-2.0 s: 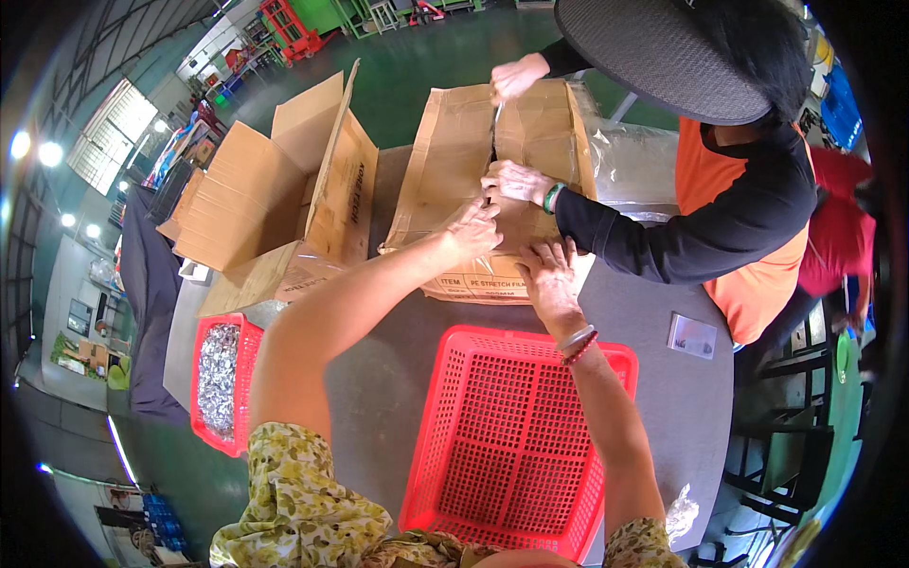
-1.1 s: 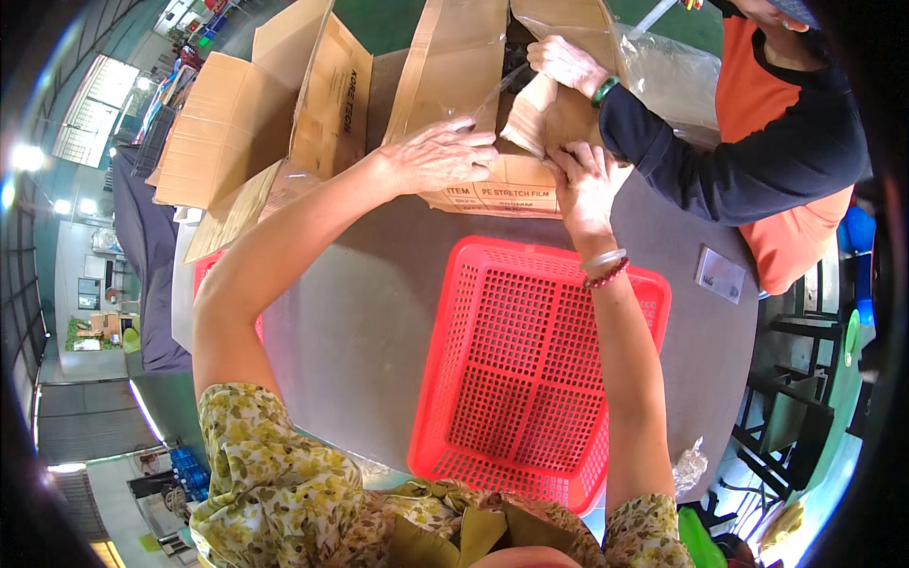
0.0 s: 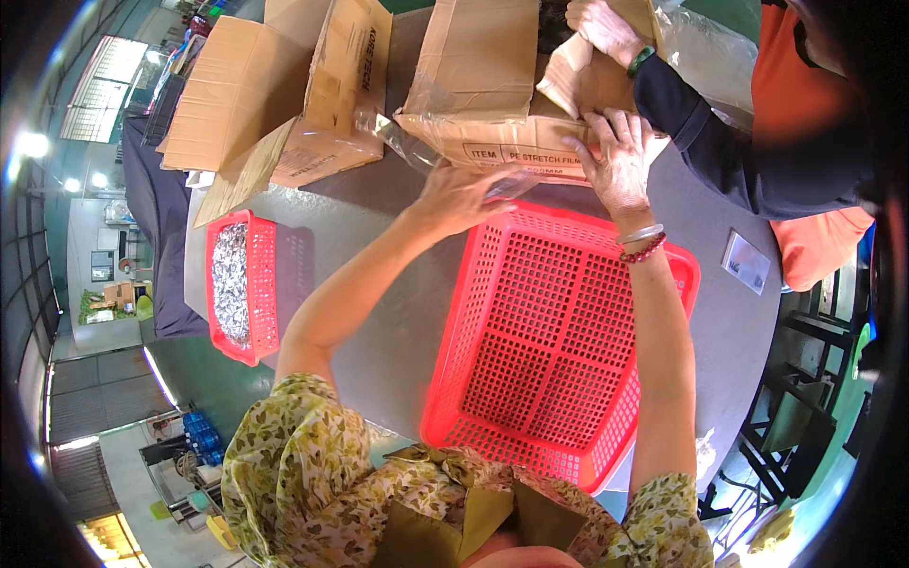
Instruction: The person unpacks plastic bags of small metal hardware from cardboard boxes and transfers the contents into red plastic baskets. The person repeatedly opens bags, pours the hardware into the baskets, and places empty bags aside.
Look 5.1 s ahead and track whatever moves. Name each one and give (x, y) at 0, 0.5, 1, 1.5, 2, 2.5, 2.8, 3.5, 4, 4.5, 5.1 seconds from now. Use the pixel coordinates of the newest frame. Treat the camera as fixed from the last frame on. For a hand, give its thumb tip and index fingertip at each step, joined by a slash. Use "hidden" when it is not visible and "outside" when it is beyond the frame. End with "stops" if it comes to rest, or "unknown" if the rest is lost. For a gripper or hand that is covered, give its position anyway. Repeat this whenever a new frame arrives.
cardboard box labelled PE stretch film: (528, 78) (528, 58) (525, 58) (531, 51) (556, 63) (543, 60) (534, 68) (546, 65) stops
strip of clear packing tape: (426, 159) (429, 157) (386, 118) (389, 72) (417, 85) (409, 119) (430, 171) (437, 312) (455, 479) (441, 494) (590, 533)
left hand: (501, 201)/(508, 167) (491, 194)/(508, 189) (393, 186)/(389, 188) (411, 111)/(395, 58) (421, 102)/(419, 79) (396, 141)/(391, 126) (434, 207)/(426, 214) (427, 335)/(429, 316) (436, 472)/(462, 435) (445, 463)/(456, 463) (588, 501)/(616, 503)
right hand: (569, 142)/(587, 113) (572, 152)/(598, 111) (588, 152)/(625, 101) (509, 121)/(533, 74) (513, 97)/(550, 56) (524, 101)/(532, 75) (517, 95)/(525, 75) (532, 353)/(537, 283) (520, 452)/(491, 415) (454, 511)/(484, 457) (584, 549)/(614, 493)

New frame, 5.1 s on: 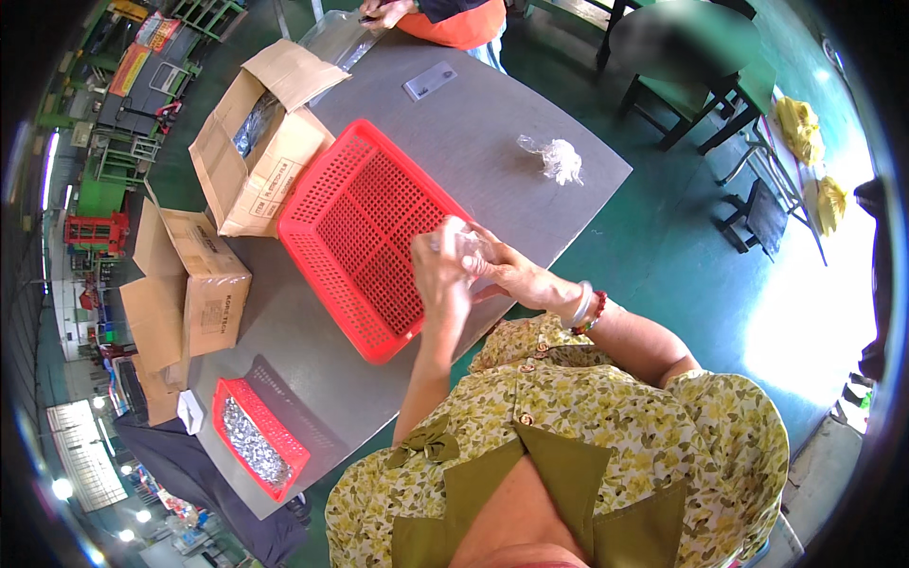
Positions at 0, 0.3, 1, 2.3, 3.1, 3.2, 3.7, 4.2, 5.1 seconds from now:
strip of clear packing tape: (472, 256) (552, 224) (552, 158) (549, 125) (535, 151) (540, 154) (532, 161) (519, 168) (557, 178)
crumpled whitish plastic wad: (560, 160) (560, 160) (560, 160) (560, 160) (560, 160) (560, 160) (560, 160) (536, 174) (552, 193)
left hand: (463, 254)/(455, 222) (547, 263)/(537, 214) (578, 205)/(528, 138) (430, 284)/(421, 266) (383, 292)/(379, 280) (383, 290)/(379, 279) (384, 312)/(383, 301) (379, 300)/(377, 287) (362, 350)/(345, 342)
right hand: (469, 261)/(465, 227) (545, 219)/(536, 206) (574, 151)/(547, 143) (578, 146)/(556, 126) (546, 151)/(536, 141) (549, 155)/(539, 144) (533, 125)/(546, 124) (541, 165)/(540, 162) (555, 186)/(563, 169)

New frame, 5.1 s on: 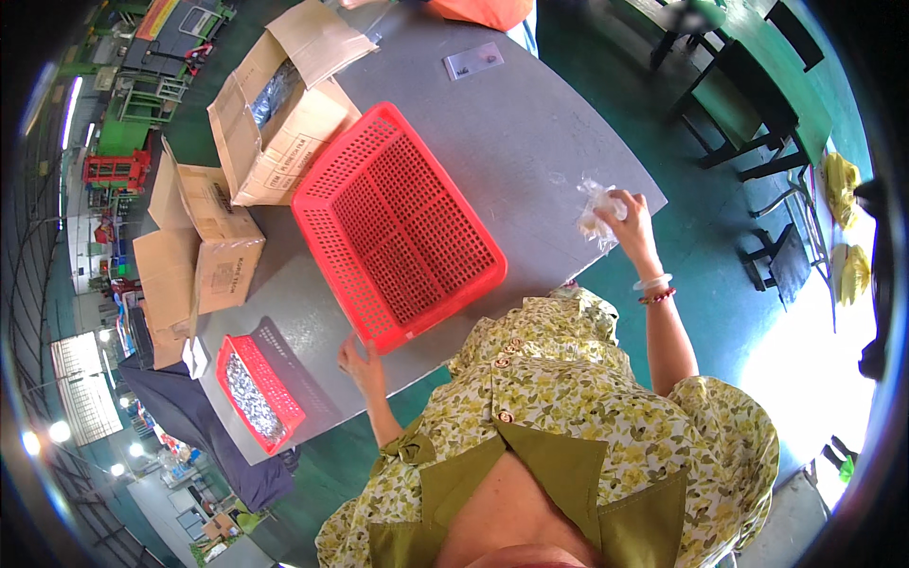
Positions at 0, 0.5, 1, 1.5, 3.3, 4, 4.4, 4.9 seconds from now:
strip of clear packing tape: (604, 207) (573, 163) stops
crumpled whitish plastic wad: (596, 226) (584, 177) stops
left hand: (370, 342)/(354, 331) (379, 344)/(371, 344) (374, 343)/(378, 348) (368, 353)/(368, 351) (287, 235)/(270, 228) (271, 175)/(268, 162) (263, 149)/(255, 141) (245, 179)/(238, 182)
right hand: (598, 212)/(611, 193) (618, 173)/(620, 170) (618, 148)/(619, 148) (613, 146)/(622, 164) (536, 225)/(553, 193) (311, 184)/(285, 185) (293, 150)/(277, 134) (298, 152)/(284, 135)

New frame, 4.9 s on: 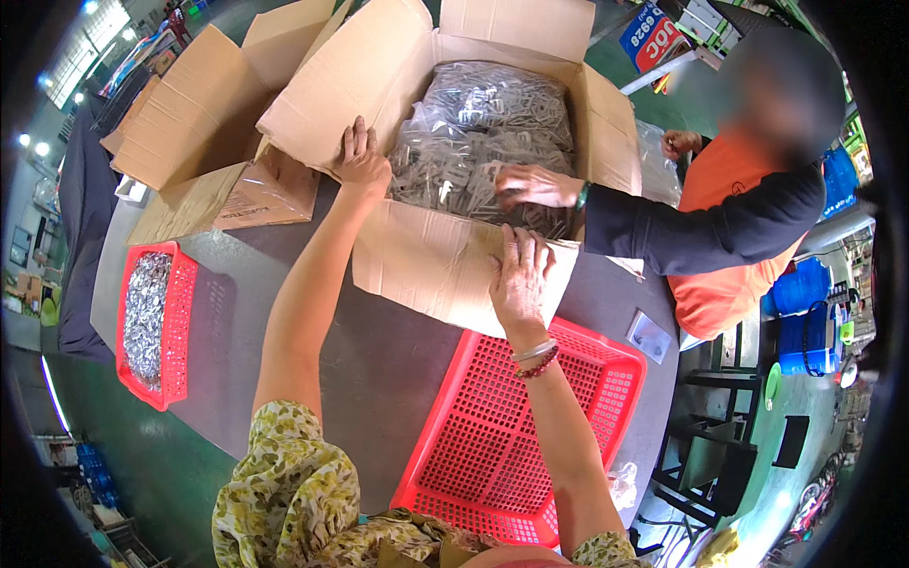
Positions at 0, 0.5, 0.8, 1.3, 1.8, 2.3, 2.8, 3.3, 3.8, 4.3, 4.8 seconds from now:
cardboard box labelled PE stretch film: (480, 170) (489, 178) (483, 183) (494, 183) (509, 173) (414, 262) stops
large red plastic basket: (518, 433) (518, 433) (518, 433) (518, 433) (518, 433) (516, 441) (513, 451) stops
clear plastic bag of metal buckles: (433, 168) (448, 190) (438, 192) (436, 162) (321, 196) (299, 550) (305, 513) (333, 469) stops
left hand: (393, 166)/(381, 154) (447, 178)/(438, 149) (430, 168)/(418, 157) (411, 134)/(413, 134) (146, 125)/(149, 142) (248, 532)/(245, 533) (291, 506)/(289, 494) (369, 520)/(360, 511) (298, 483)/(304, 476) (335, 474)/(330, 469) (309, 471)/(304, 470)
right hand: (496, 260)/(510, 227) (501, 264)/(508, 233) (502, 264)/(506, 233) (492, 265)/(497, 237) (498, 264)/(503, 232) (595, 478)/(595, 463) (565, 550)/(566, 536) (360, 486)/(385, 466) (379, 477)/(383, 463) (370, 504)/(385, 490) (337, 518)/(342, 515)

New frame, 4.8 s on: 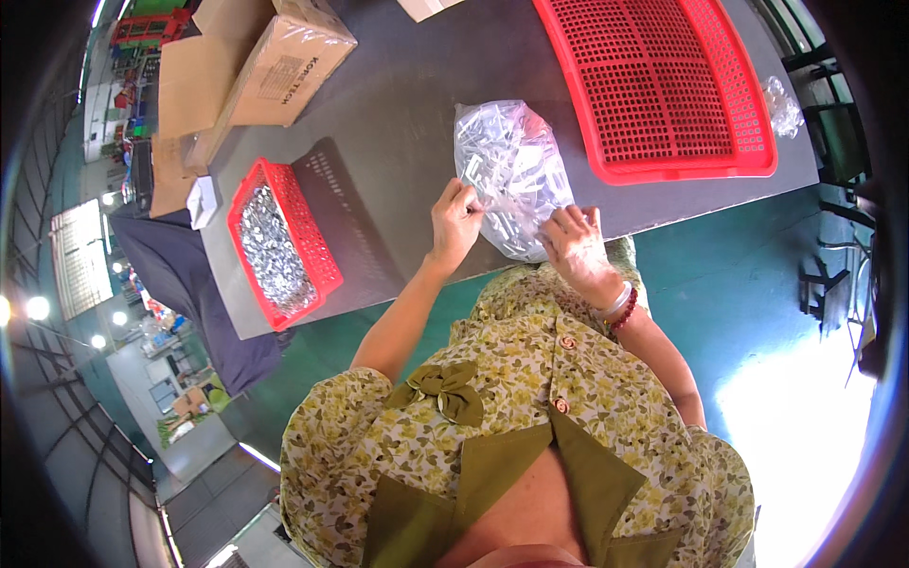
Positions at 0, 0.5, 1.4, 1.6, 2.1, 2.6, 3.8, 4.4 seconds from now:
left hand: (486, 205)/(478, 198) (532, 203)/(528, 179) (523, 220)/(517, 198) (514, 210)/(511, 205) (497, 238)/(518, 223) (479, 248)/(490, 243) (475, 131)/(459, 142) (435, 137)/(426, 153)
right hand: (544, 243)/(546, 229) (552, 266)/(555, 258) (570, 172)/(577, 162) (587, 168)/(592, 164) (607, 162)/(606, 158) (603, 181)/(600, 176) (535, 139)/(534, 136) (553, 117)/(556, 114)

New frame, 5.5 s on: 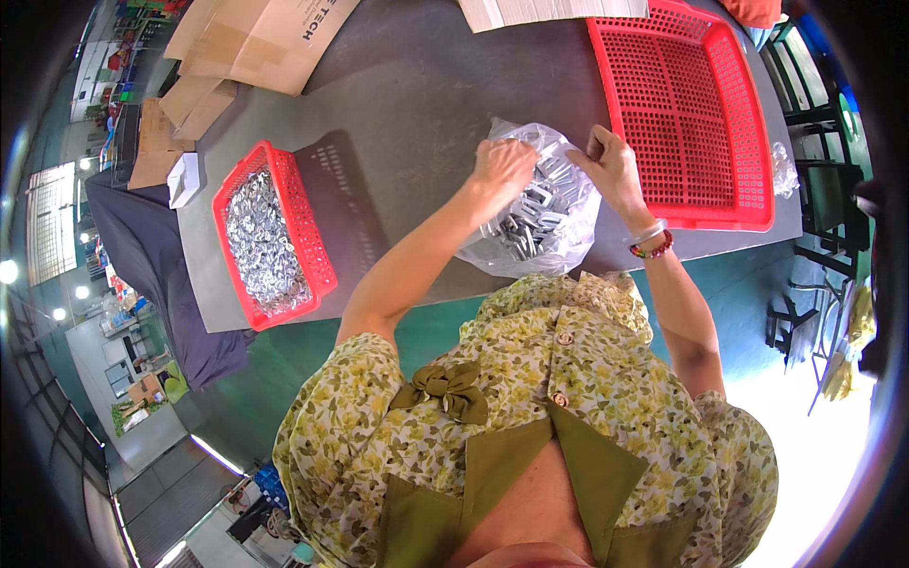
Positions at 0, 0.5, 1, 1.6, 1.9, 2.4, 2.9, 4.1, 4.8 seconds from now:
clear plastic bag of metal buckles: (534, 202) (524, 195) (524, 202) (530, 205) (527, 211) (539, 211) (530, 215) (540, 267) (598, 208)
torn scrap of clear plastic: hidden hidden hidden hidden hidden hidden hidden (617, 248) (828, 177)
left hand: (535, 160)/(513, 162) (485, 135)/(473, 135) (586, 193)/(568, 185) (568, 157)/(566, 156) (576, 162)/(576, 155) (533, 181)/(553, 174) (505, 262)/(487, 254) (423, 465)/(413, 465) (532, 153)/(519, 111)
right hand: (569, 155)/(595, 158) (577, 141)/(591, 145) (604, 148)/(592, 121) (604, 175)/(606, 137) (603, 173)/(609, 116) (592, 159)/(591, 125) (577, 193)/(570, 159) (626, 258)/(592, 175) (830, 184)/(821, 175)

